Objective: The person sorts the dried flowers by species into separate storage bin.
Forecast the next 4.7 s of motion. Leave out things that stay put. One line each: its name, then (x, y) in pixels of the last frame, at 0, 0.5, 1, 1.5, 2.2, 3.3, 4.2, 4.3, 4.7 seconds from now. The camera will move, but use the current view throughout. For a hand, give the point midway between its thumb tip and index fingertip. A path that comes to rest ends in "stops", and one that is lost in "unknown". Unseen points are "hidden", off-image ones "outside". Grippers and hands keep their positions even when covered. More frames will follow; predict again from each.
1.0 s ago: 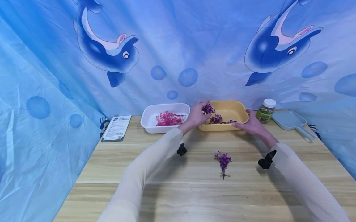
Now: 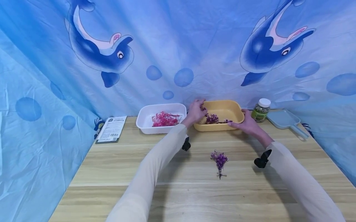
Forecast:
purple dried flower bunch: (220, 161) (220, 161) (220, 161) (220, 161) (221, 160) (222, 160) (220, 142) (219, 138) (220, 123)
left hand: (204, 104) (205, 109) (208, 125) (213, 148) (219, 160) (217, 163) (214, 144) (214, 140) (214, 124)

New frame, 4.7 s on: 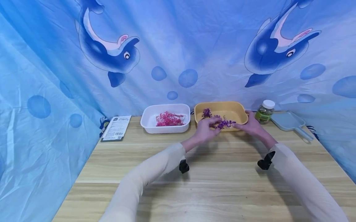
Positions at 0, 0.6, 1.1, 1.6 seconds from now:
purple dried flower bunch: (224, 124) (223, 115) (224, 117) (223, 120)
left hand: (218, 125) (218, 112) stops

